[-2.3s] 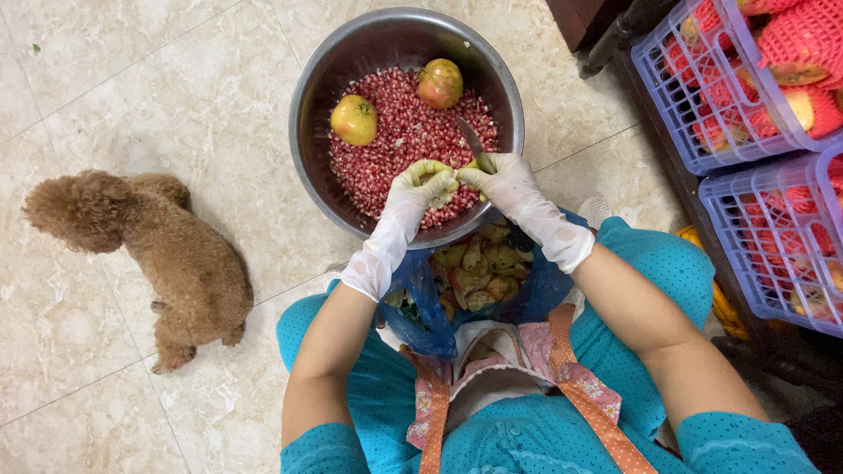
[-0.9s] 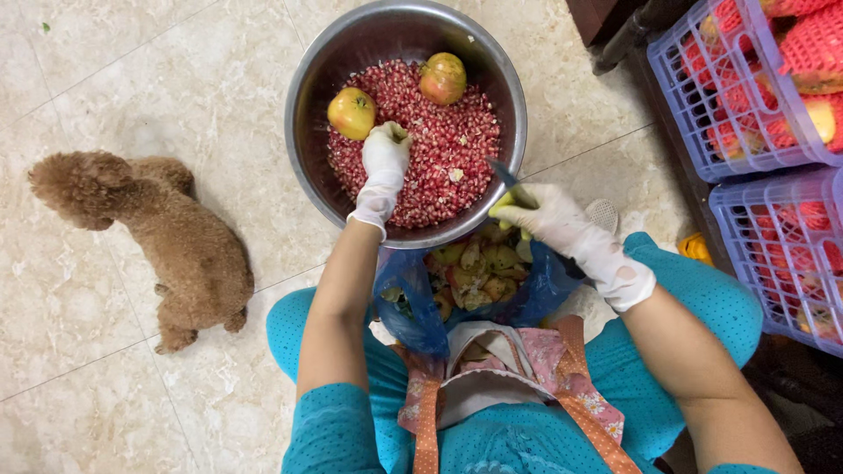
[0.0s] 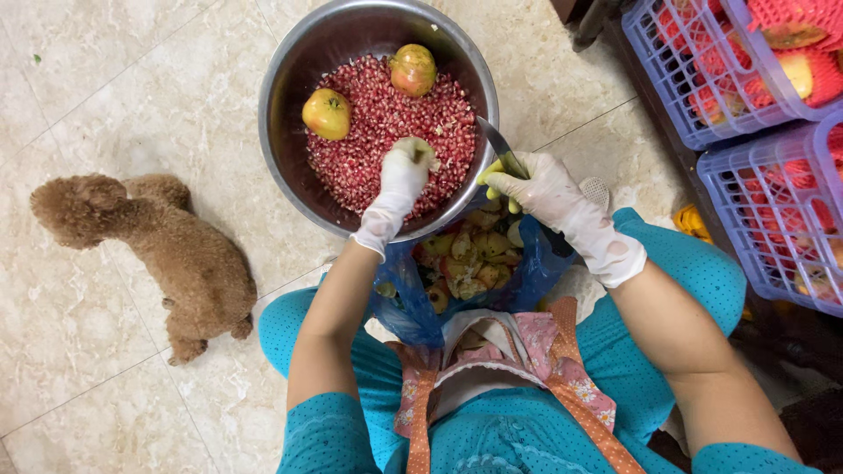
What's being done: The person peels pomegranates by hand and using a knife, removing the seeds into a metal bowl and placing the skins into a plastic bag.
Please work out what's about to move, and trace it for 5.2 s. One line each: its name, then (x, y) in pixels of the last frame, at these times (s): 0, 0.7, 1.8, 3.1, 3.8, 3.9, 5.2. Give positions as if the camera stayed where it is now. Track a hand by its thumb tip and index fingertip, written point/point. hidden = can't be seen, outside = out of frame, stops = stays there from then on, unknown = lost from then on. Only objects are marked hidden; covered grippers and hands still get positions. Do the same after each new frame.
knife with black handle: (511, 163) (513, 161) (487, 130) (513, 126) (519, 124) (522, 125) (510, 127)
left hand: (429, 153)/(431, 153) (414, 145)/(421, 140) (423, 133)/(424, 128) (439, 132)/(437, 132) (446, 130)/(450, 129) (447, 127)/(448, 126) (438, 185)/(446, 178)
right hand: (487, 178)/(488, 185) (489, 174)/(487, 180) (465, 143)/(464, 128) (489, 136)/(482, 129) (497, 137)/(488, 129) (499, 137)/(492, 130) (489, 137)/(480, 132)

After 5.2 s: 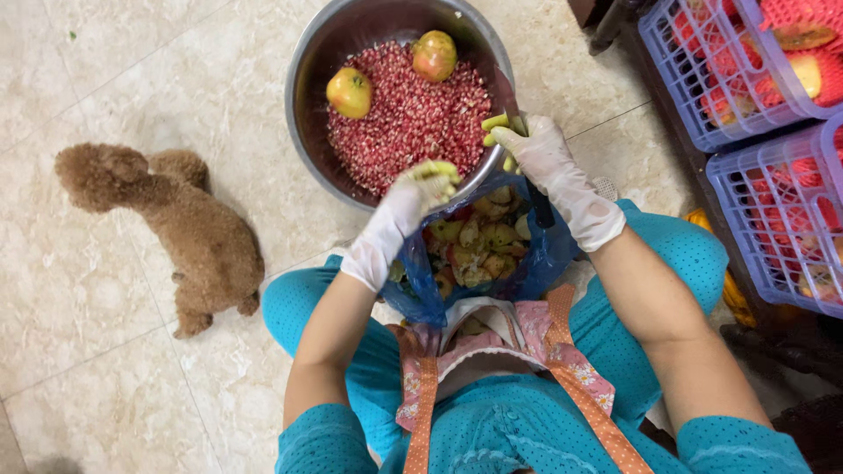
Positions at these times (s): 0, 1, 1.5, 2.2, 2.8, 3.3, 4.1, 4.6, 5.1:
knife with black handle: (516, 125) (463, 171) (485, 133) (501, 132) (501, 132) (501, 135) (523, 124) (492, 120) (428, 174)
red-tinged yellow-green pomegranate: (433, 57) (433, 57) (433, 57) (433, 57) (433, 57) (433, 57) (409, 55) (411, 96) (374, 157)
left hand: (444, 180)/(452, 173) (413, 165)/(417, 151) (459, 236)/(460, 231) (427, 153)/(425, 149) (400, 163)/(402, 160) (402, 163)/(404, 160) (431, 56)/(382, 66) (403, 108)/(384, 85) (381, 168)/(377, 131)
right hand: (496, 134)/(487, 129) (444, 171)/(448, 156) (464, 144)/(465, 126) (479, 147)/(477, 133) (480, 147)/(477, 134) (479, 150)/(477, 139) (506, 127)/(491, 116) (479, 132)/(476, 95) (422, 177)/(413, 139)

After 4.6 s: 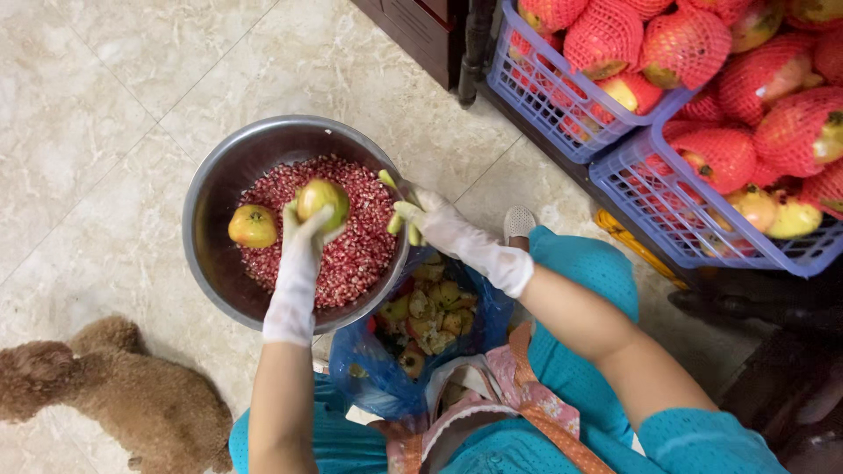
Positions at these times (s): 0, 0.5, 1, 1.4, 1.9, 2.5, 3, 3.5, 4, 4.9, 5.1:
knife with black handle: (408, 195) (363, 262) (372, 262) (377, 264) (381, 270) (379, 267) (377, 259) (377, 271) (368, 249) (359, 243) (340, 222)
red-tinged yellow-green pomegranate: (323, 205) (308, 268) (327, 266) (328, 268) (334, 279) (337, 267) (344, 262) (344, 273) (343, 247) (321, 220) (307, 211)
left hand: (328, 210)/(309, 193) (321, 269)/(311, 236) (371, 274)/(322, 238) (361, 275)/(321, 239) (313, 270)/(351, 253) (342, 269)/(332, 244) (343, 261)/(327, 244) (317, 267)/(351, 248) (321, 247)/(332, 227) (289, 219)/(302, 209) (285, 207)/(283, 199)
right hand: (400, 209)/(388, 179) (360, 265)/(346, 233) (364, 272)/(360, 239) (380, 274)/(366, 244) (391, 282)/(368, 251) (384, 276)/(366, 241) (381, 264)/(367, 242) (388, 278)/(365, 250) (375, 256)/(355, 226) (329, 210)/(325, 218) (317, 183)/(325, 211)

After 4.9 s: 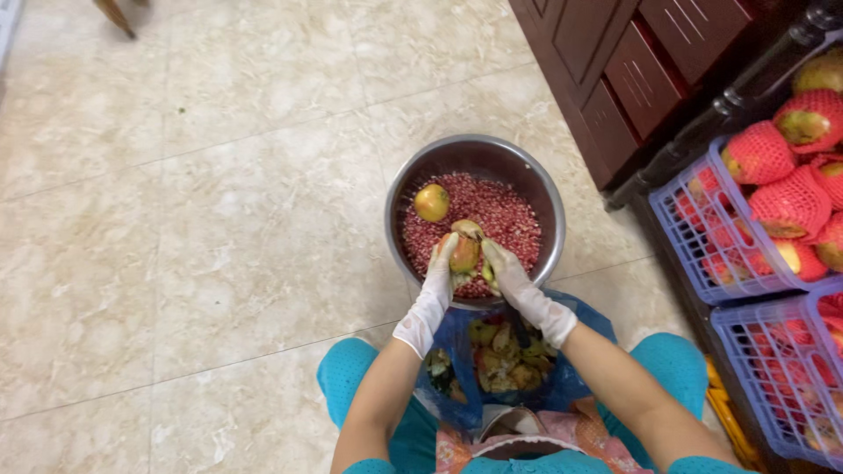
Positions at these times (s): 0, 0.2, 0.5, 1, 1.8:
knife with black handle: (498, 283) (491, 260) (491, 221) (517, 134) hidden
red-tinged yellow-green pomegranate: (460, 252) (454, 240) (477, 173) (477, 173) hidden
left hand: (451, 238)/(455, 236) (455, 227)/(447, 221) (443, 196)/(422, 174) (349, 105)/(362, 107) outside
right hand: (487, 247)/(476, 251) (487, 223)/(481, 246) (480, 212)/(491, 203) (446, 147)/(457, 130) outside

